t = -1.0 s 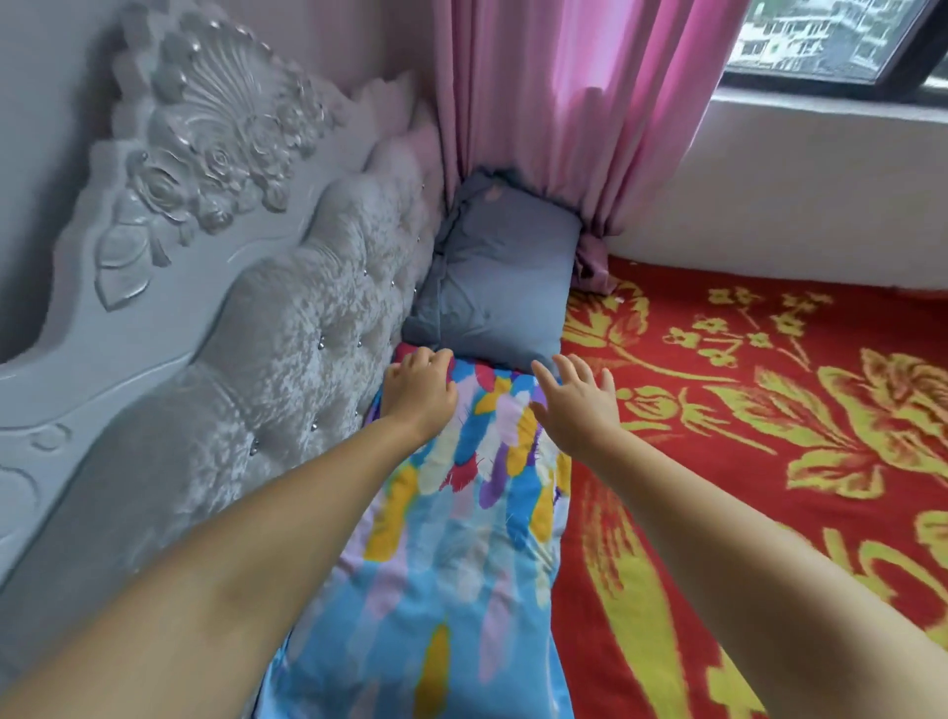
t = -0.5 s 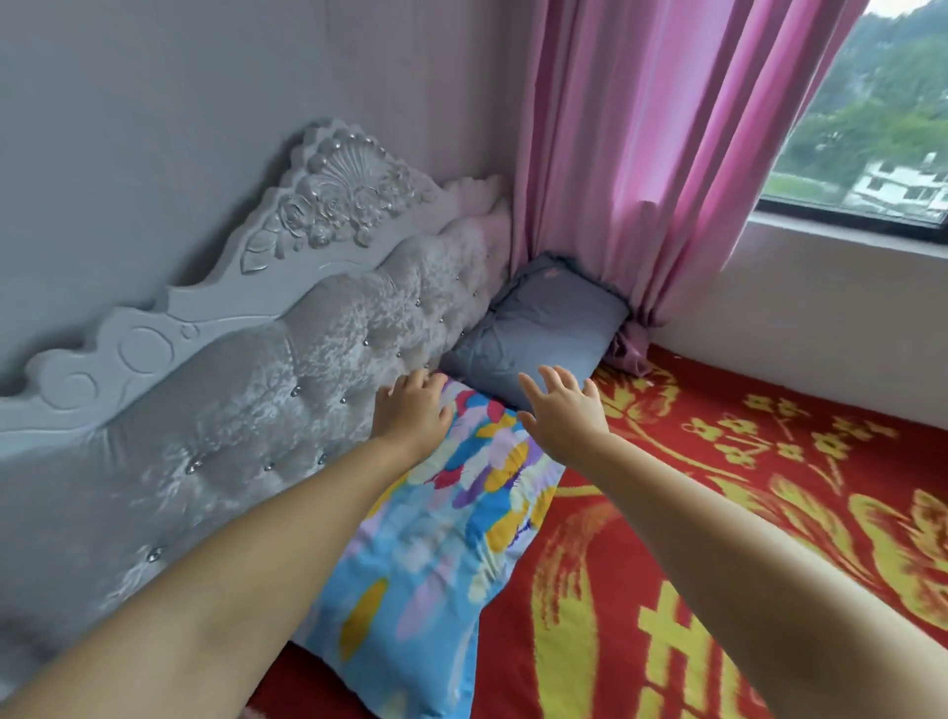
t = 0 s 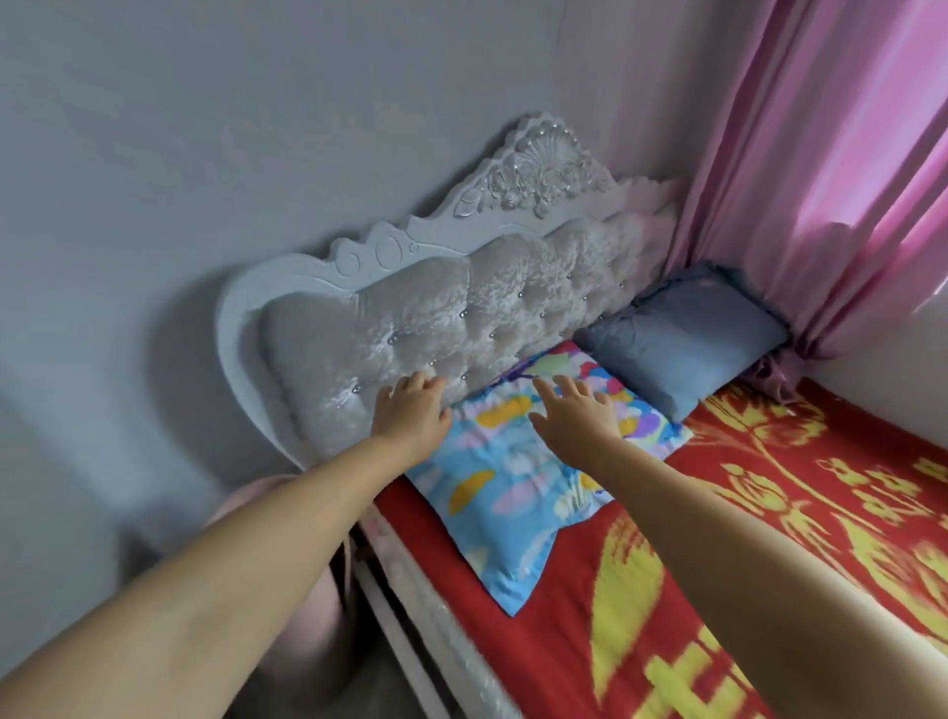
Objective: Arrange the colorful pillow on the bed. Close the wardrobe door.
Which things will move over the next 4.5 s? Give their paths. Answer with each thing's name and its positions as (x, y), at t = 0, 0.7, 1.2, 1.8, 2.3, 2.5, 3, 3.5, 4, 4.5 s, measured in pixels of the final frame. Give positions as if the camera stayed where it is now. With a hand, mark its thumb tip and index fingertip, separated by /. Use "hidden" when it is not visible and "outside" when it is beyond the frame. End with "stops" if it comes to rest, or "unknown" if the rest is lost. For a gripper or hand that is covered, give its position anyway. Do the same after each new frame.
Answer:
left hand: (444, 406)/(441, 379) outside unknown
right hand: (530, 408)/(538, 375) outside unknown

